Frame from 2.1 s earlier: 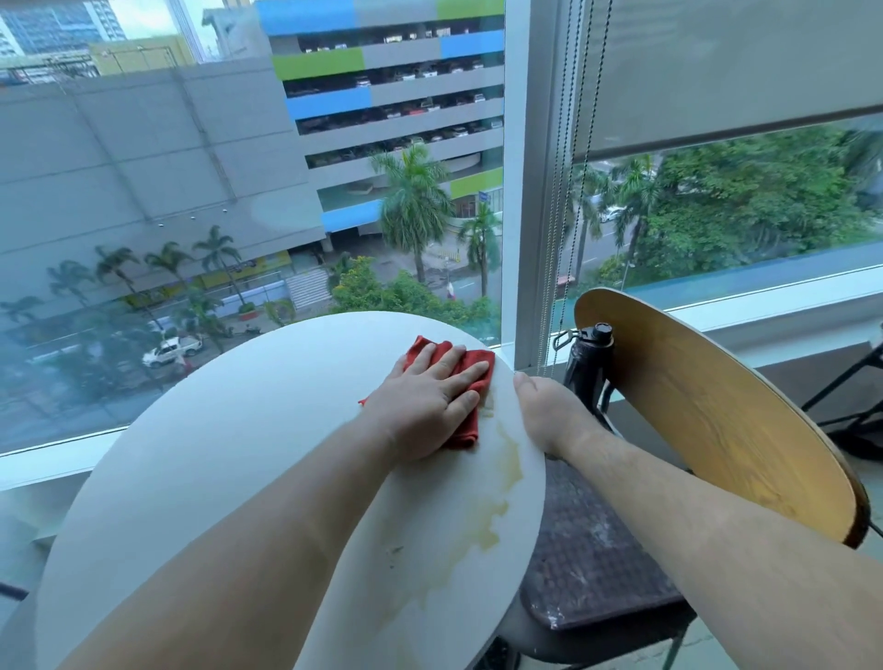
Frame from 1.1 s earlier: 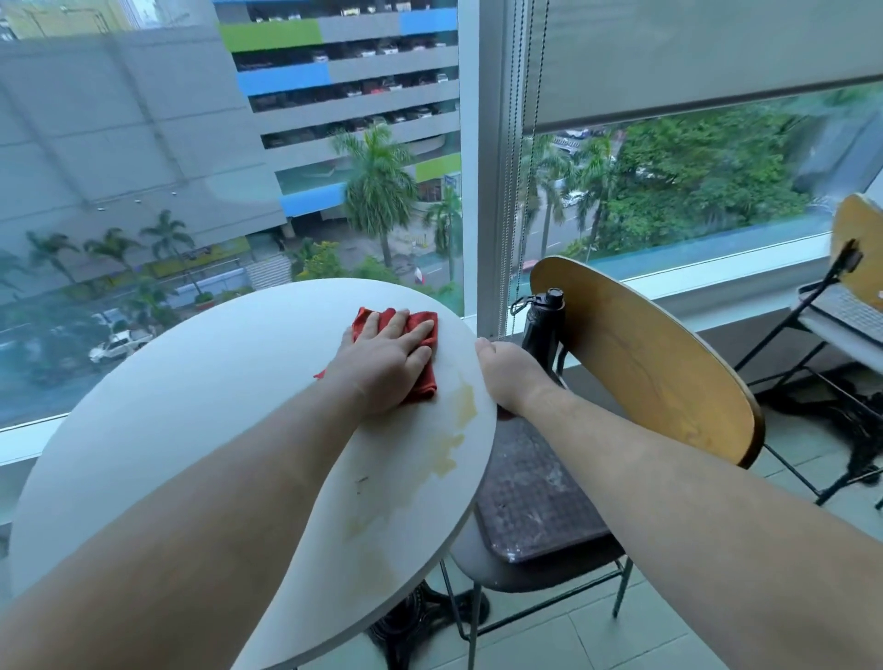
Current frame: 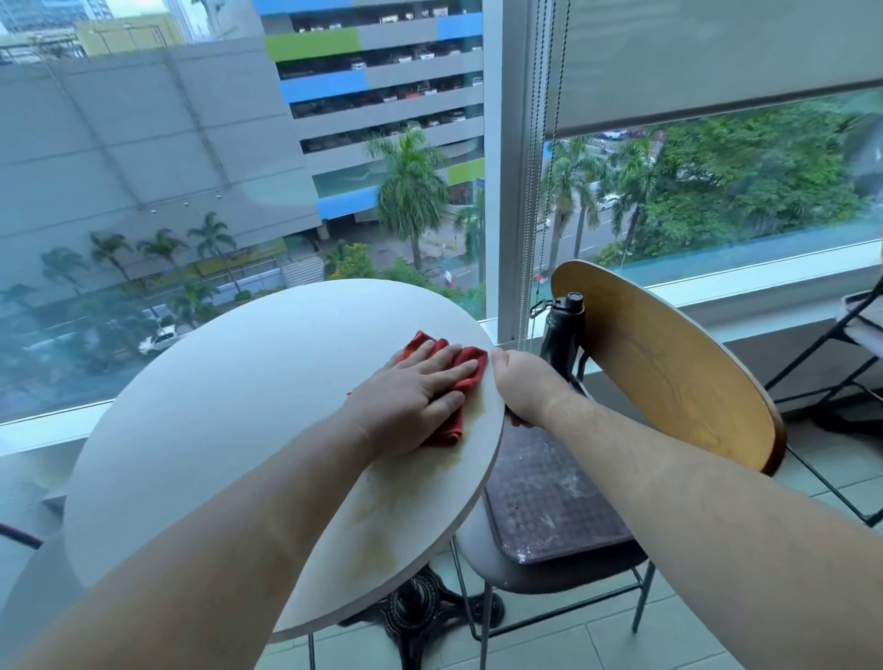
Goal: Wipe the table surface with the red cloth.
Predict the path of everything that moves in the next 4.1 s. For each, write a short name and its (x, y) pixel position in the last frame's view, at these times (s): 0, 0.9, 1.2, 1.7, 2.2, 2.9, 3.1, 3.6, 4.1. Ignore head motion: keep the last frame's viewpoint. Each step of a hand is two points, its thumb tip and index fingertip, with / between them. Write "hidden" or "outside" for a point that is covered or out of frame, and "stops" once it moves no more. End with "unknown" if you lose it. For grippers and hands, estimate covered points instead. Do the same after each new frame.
red cloth: (435, 387) (441, 424) (404, 406) (443, 436) (412, 459) (398, 480) (421, 455) (340, 523) (315, 504)
left hand: (459, 387)/(477, 353) (469, 427)/(488, 388) (430, 398)/(441, 364) (474, 436)/(485, 393) (279, 445)/(282, 439) (207, 494)/(209, 484) (202, 499)/(204, 471) (187, 498)/(176, 480) (173, 487)/(94, 480)
right hand: (500, 345)/(494, 383) (500, 347)/(495, 387) (500, 348)/(493, 388) (498, 349)/(497, 387) (409, 384)/(414, 377) (359, 485)/(369, 420) (376, 449)/(397, 393) (311, 536)/(301, 459) (258, 526)/(273, 434)

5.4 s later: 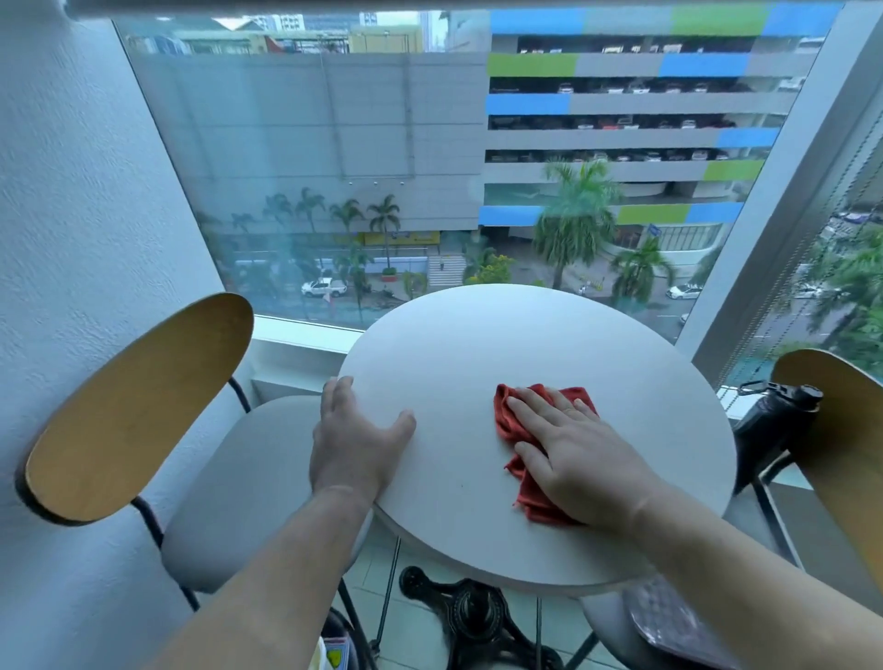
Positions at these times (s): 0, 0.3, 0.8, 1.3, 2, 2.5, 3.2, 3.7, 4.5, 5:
red cloth: (544, 450) (479, 482) (380, 487) (354, 393) (365, 368) (393, 483) (512, 518) (565, 533) (597, 496) outside
left hand: (409, 408)/(348, 378) (411, 408)/(343, 380) (328, 386)/(368, 395) (319, 370)/(351, 380) (314, 389)/(334, 386) (364, 380)/(363, 371) (421, 432)/(423, 421) (523, 477)/(490, 472) (509, 460)/(487, 448) (717, 485)/(757, 404)
right hand: (518, 437)/(510, 389) (458, 482)/(433, 425) (374, 505)/(342, 454) (345, 385)/(336, 353) (351, 365)/(350, 335) (389, 502)/(364, 451) (513, 541)/(467, 487) (603, 556)/(628, 503) (695, 462)/(719, 452) outside

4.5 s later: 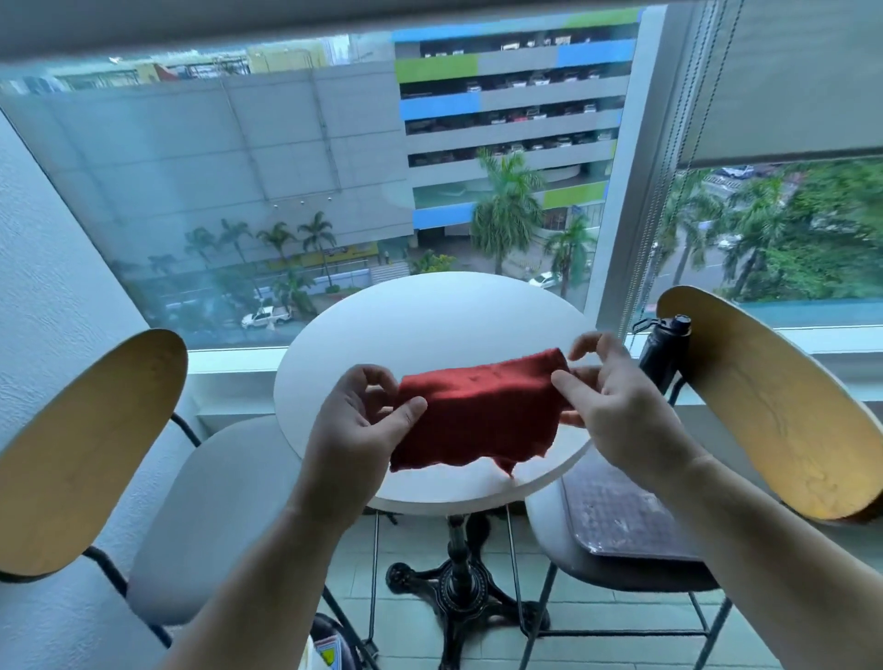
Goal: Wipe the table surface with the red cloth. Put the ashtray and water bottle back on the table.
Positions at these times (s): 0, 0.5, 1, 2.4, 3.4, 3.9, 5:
red cloth: (479, 410) (634, 360) (741, 402) (667, 526) stops
left hand: (418, 405)/(398, 398) (572, 388)/(583, 319) (710, 400)/(714, 393) (652, 550)/(651, 551) (661, 451)/(659, 451) (637, 289)/(632, 297) (626, 302)/(605, 313)
right hand: (559, 376)/(570, 363) (706, 386)/(704, 321) (807, 396)/(793, 384) (704, 544)/(683, 541) (699, 492)/(684, 489) (665, 409)/(663, 415) (621, 406)/(622, 408)

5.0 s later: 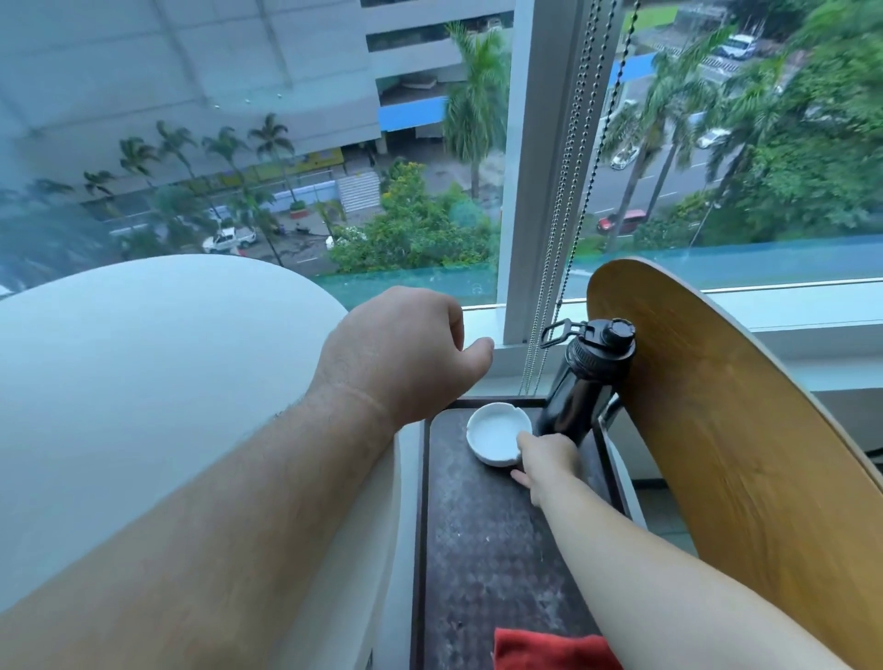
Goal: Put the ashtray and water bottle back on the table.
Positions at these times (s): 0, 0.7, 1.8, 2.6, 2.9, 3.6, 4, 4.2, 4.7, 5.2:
white round ashtray: (498, 434) (536, 409) outside outside outside (66, 302) (68, 300) (68, 299) (58, 300) (58, 300)
left hand: (488, 331)/(448, 352) (464, 341)/(462, 321) outside outside outside outside outside outside outside (221, 541)/(204, 552)
right hand: (524, 443)/(528, 443) (571, 447)/(587, 404) outside outside outside (25, 347)/(66, 299) (28, 342)/(67, 299) (35, 348)/(69, 300) outside outside

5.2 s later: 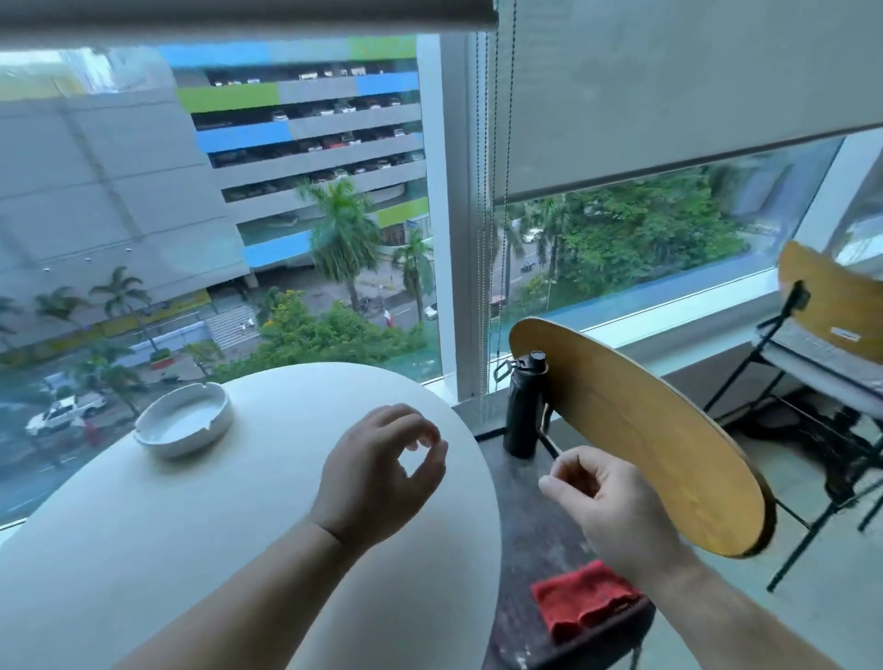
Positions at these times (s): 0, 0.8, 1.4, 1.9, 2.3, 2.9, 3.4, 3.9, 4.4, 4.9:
black water bottle: (524, 406) (534, 398) (536, 402) (560, 341) (458, 345) (181, 461) (236, 406) (245, 372) (245, 330) (239, 314)
left hand: (439, 445)/(433, 453) (516, 353)/(509, 366) (505, 345)/(502, 350) (556, 313)/(552, 346) (468, 330)/(454, 355) (124, 480)/(219, 424) (216, 395)/(234, 372) (228, 382)/(213, 343) (136, 464)/(95, 464) (136, 462)/(98, 451)
right hand: (545, 483)/(557, 501) (535, 401)/(557, 379) (523, 389)/(551, 375) (591, 272)/(554, 295) (553, 281)/(521, 281) (256, 558)/(249, 498) (230, 549)/(255, 456) (263, 469)/(267, 396) (245, 416)/(259, 362) (245, 395)/(256, 355)

